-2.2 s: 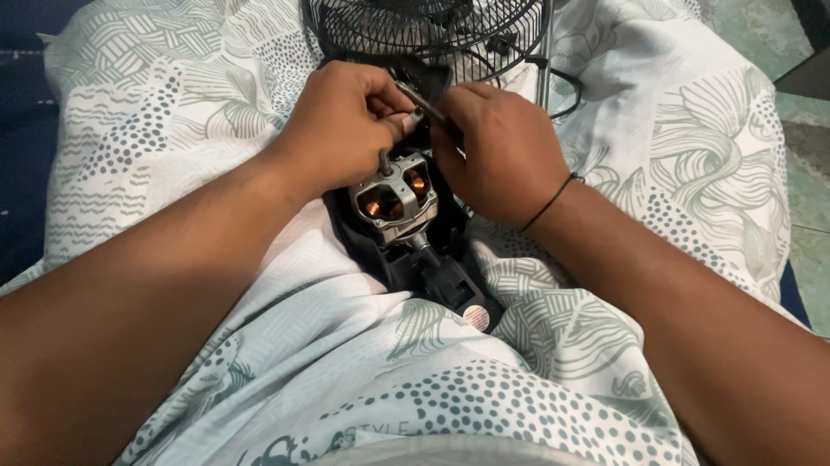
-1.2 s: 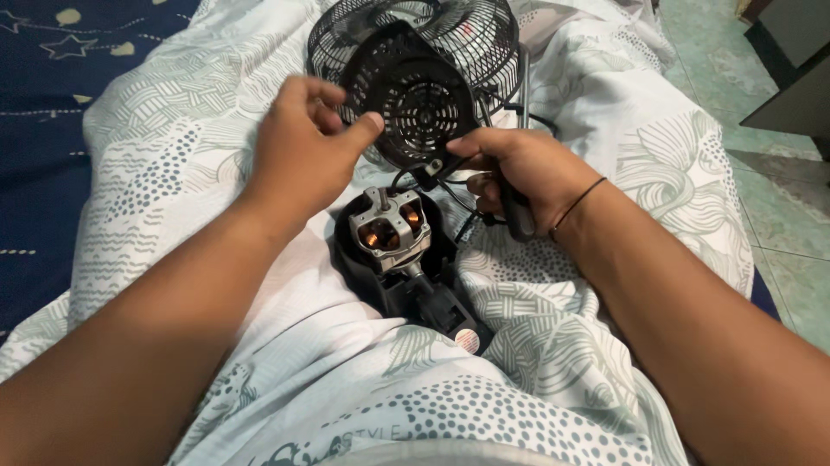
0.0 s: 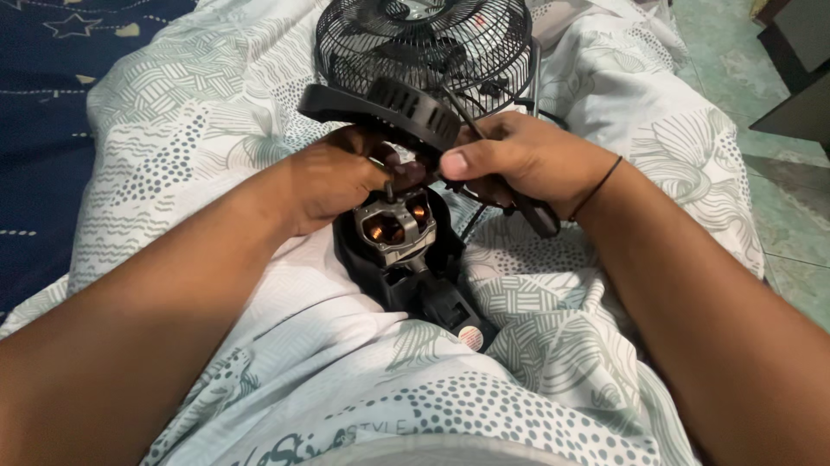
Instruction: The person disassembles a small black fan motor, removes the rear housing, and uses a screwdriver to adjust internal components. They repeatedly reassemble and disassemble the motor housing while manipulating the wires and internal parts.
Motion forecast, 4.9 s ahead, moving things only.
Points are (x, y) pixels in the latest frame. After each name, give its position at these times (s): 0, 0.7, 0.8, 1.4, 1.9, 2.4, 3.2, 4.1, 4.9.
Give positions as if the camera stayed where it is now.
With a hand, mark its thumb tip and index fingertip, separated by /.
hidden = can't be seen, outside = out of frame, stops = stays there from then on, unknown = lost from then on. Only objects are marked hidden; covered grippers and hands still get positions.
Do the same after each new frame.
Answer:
black fan motor in housing: (397, 236) (419, 227) (430, 218) (477, 202) (473, 197) (478, 208) (470, 205) (470, 199) (463, 200)
black vented motor cover: (389, 114) (453, 76) (489, 63) (593, 48) (553, 50) (612, 85) (596, 97) (595, 107) (572, 107)
black-handled screwdriver: (519, 192) (528, 196) (540, 185) (606, 168) (598, 145) (618, 196) (597, 209) (591, 201) (571, 200)
left hand: (403, 188)/(424, 176) (435, 256)/(403, 187) (440, 265)/(421, 179) (480, 262)/(431, 143) (470, 248)/(414, 114) (448, 245)/(429, 143) (417, 192)/(407, 133) (418, 227)/(441, 212) (472, 249)/(459, 144)
right hand: (452, 163)/(463, 179) (497, 70)/(463, 137) (533, 46)/(482, 118) outside/(555, 84) outside/(568, 61) (705, 59)/(572, 141) (692, 86)/(553, 155) (666, 85)/(546, 156) (642, 84)/(532, 149)

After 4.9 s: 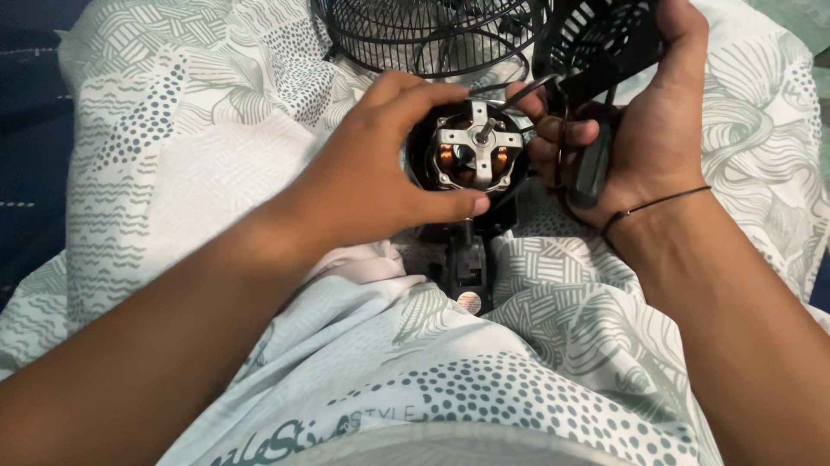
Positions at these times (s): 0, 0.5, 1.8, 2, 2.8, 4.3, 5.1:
black fan motor in housing: (469, 155) (466, 163) (456, 173) (454, 171) (457, 175) (428, 171) (434, 180)
black vented motor cover: (599, 39) (601, 43) (551, 15) (553, 18) (551, 26) (495, 83) (497, 94)
black-handled screwdriver: (594, 153) (601, 151) (573, 170) (577, 169) (588, 206) (547, 138) (590, 255)
left hand: (480, 212)/(465, 91) (473, 216)/(466, 112) (453, 215)/(439, 123) (452, 209)/(438, 130) (449, 220)/(442, 162) (429, 192)/(379, 154) (445, 272)/(414, 103)
right hand: (688, 3)/(550, 95) outside/(534, 87) outside/(511, 80) outside/(515, 78) (555, 55)/(523, 123) (472, 163)/(492, 197) (530, 105)/(499, 169)

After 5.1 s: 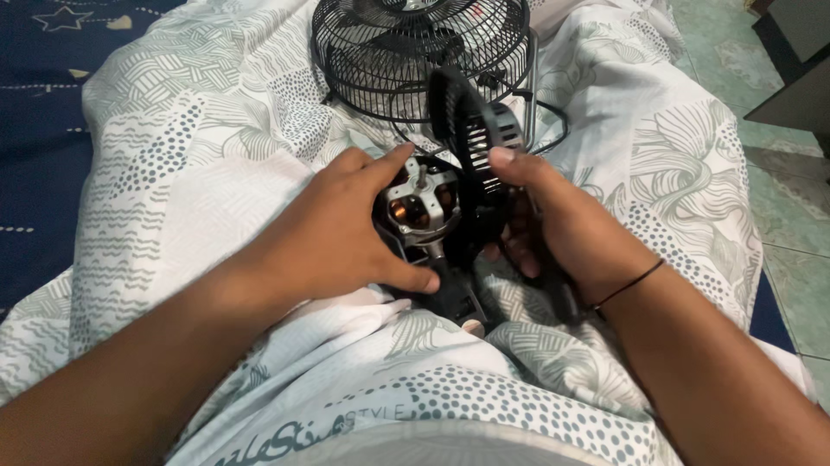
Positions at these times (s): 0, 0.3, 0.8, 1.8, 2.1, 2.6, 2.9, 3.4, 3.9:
black fan motor in housing: (420, 211) (425, 177) (418, 228) (380, 169) (400, 186) (401, 192) (399, 190) (398, 184) (418, 196)
black vented motor cover: (475, 140) (508, 110) (451, 171) (440, 121) (445, 132) (443, 135) (443, 137) (444, 140) (471, 164)
black-handled screwdriver: (555, 278) (575, 258) (588, 262) (576, 261) (557, 224) (491, 198) (491, 198) (514, 208) (555, 211)
left hand: (429, 293)/(403, 144) (434, 244)/(401, 113) (438, 279)/(407, 162) (416, 198)/(342, 100) (426, 237)/(361, 106) (429, 242)/(364, 104) (429, 241)/(360, 104) (428, 236)/(352, 104) (438, 270)/(390, 111)
right hand: (502, 150)/(477, 203) (571, 118)/(502, 167) (489, 187)/(512, 251) (491, 206)/(491, 221) (491, 190)/(499, 201) (468, 214)/(482, 218) (469, 209)/(481, 221) (469, 222)/(476, 227) (440, 107)/(452, 190)

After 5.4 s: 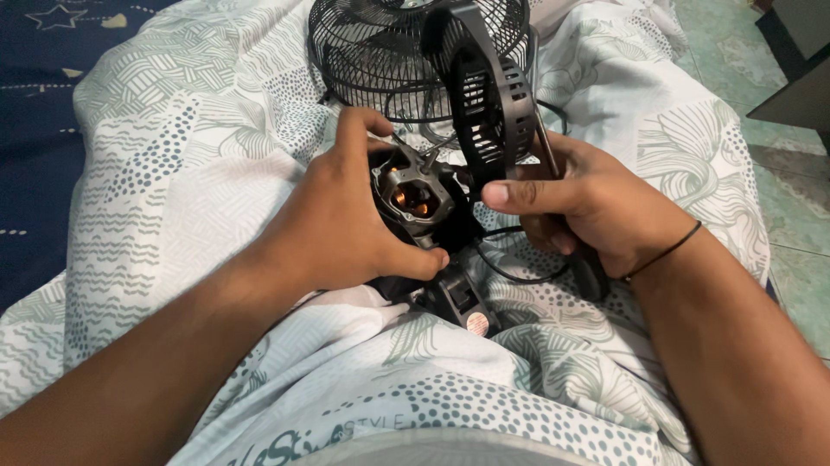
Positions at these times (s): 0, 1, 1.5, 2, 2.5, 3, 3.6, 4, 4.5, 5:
black fan motor in housing: (415, 207) (421, 212) (421, 217) (427, 222) (425, 219) (413, 243) (409, 238) (406, 240) (405, 235) (413, 225)
black vented motor cover: (486, 97) (481, 111) (478, 123) (481, 130) (504, 129) (466, 138) (442, 155) (432, 163) (430, 151) (443, 162)
black-handled screwdriver: (576, 239) (577, 250) (577, 254) (583, 257) (589, 262) (570, 255) (550, 264) (537, 269) (537, 250) (579, 299)
left hand: (438, 258)/(385, 127) (440, 272)/(398, 137) (425, 285)/(426, 154) (434, 290)/(445, 175) (436, 282)/(451, 194) (435, 279)/(452, 217) (441, 251)/(442, 210) (439, 246)/(451, 169) (405, 294)/(400, 173) (436, 271)/(372, 136)
right hand: (493, 192)/(498, 176) (488, 189)/(492, 185) (495, 190)/(490, 178) (507, 196)/(496, 197) (515, 226)/(500, 188) (490, 193)/(489, 199) (461, 151)/(458, 210) (442, 141)/(445, 208) (424, 223)/(482, 173) (437, 241)/(490, 228)

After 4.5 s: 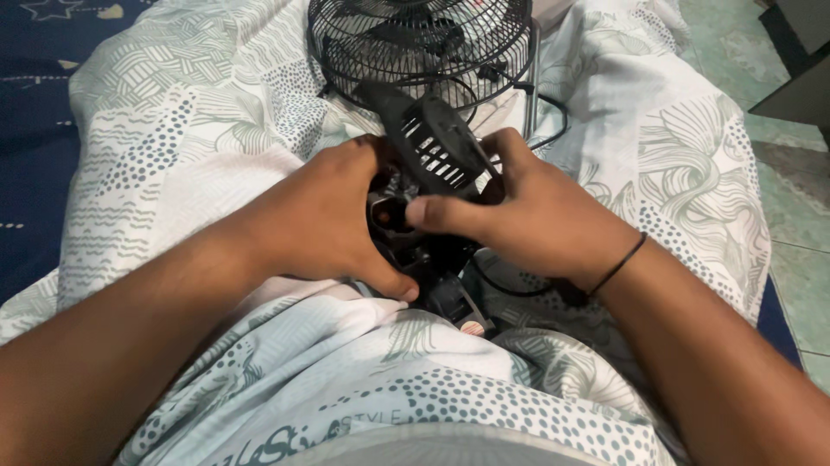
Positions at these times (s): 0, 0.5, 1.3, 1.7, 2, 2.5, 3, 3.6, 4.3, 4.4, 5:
black fan motor in housing: (405, 230) (413, 220) (404, 247) (402, 250) (399, 256) (407, 251) (425, 249) (430, 244) (451, 243) (459, 243) (479, 222)
black vented motor cover: (431, 145) (443, 156) (420, 172) (413, 179) (412, 192) (428, 202) (428, 208) (421, 213) (411, 222) (413, 222) (405, 226)
black-handled screwdriver: (538, 246) (580, 295) (473, 178) (471, 182) (474, 185) (489, 177) (742, 202) hidden hidden hidden (557, 237)
left hand: (405, 290)/(400, 168) (436, 266)/(372, 129) (397, 131)/(417, 154) (396, 162)/(409, 160) (400, 171)/(405, 169) (431, 239)/(461, 182) (424, 289)/(448, 184) (428, 290)/(449, 173) (412, 297)/(448, 183) (420, 299)/(457, 179) (419, 303)/(448, 186)
right hand: (425, 218)/(483, 167) (437, 236)/(490, 224) (408, 270)/(502, 235) (413, 270)/(490, 224) (425, 276)/(462, 232) (436, 295)/(460, 228) (562, 163)/(560, 159) (650, 75)/(645, 85) (621, 64)/(623, 84) (608, 69)/(610, 89) (480, 191)/(467, 195)

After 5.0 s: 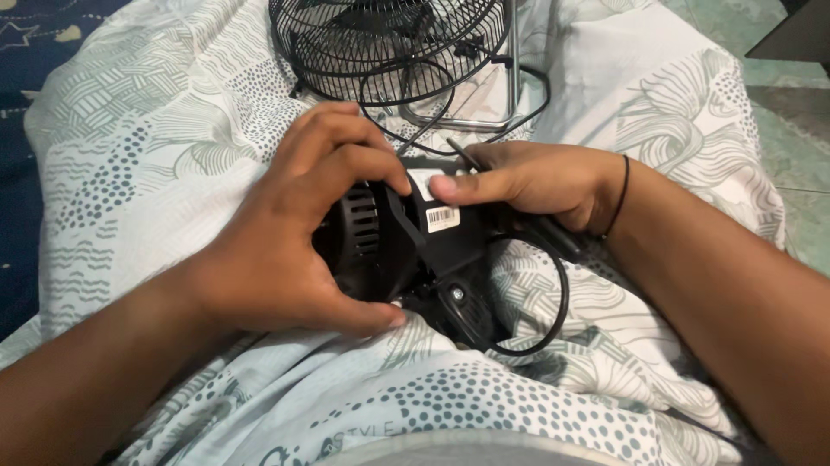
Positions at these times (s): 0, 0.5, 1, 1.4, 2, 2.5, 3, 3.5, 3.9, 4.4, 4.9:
black fan motor in housing: (447, 217) (451, 152) (450, 159) (450, 163) (445, 160) (448, 155) (458, 141) (456, 142) (457, 133) (459, 134) (463, 124)
black vented motor cover: (363, 233) (325, 147) (344, 141) (339, 142) (335, 137) (331, 127) (297, 94) (296, 85) (290, 99) (325, 137) (344, 129)
black-handled screwdriver: (534, 223) (558, 226) (538, 246) (539, 246) (533, 247) (534, 243) (528, 238) (525, 238) (520, 234) (516, 236) (523, 229)
left hand: (391, 311)/(401, 186) (394, 255)/(313, 16) (349, 172)/(361, 49) (355, 189)/(366, 44) (336, 170)/(360, 53) (332, 159)/(354, 43) (331, 152)/(319, 33) (331, 143)/(326, 69) (348, 174)/(321, 74) (320, 88)/(367, 110) (343, 70)/(383, 99)
right hand: (444, 186)/(441, 189) (482, 101)/(440, 124) (492, 112)/(447, 126) (499, 111)/(449, 121) (491, 112)/(441, 129) (495, 109)/(449, 123) (501, 95)/(438, 100) (496, 97)/(440, 100) (506, 96)/(446, 92) (506, 100)/(450, 88) (516, 87)/(456, 89)

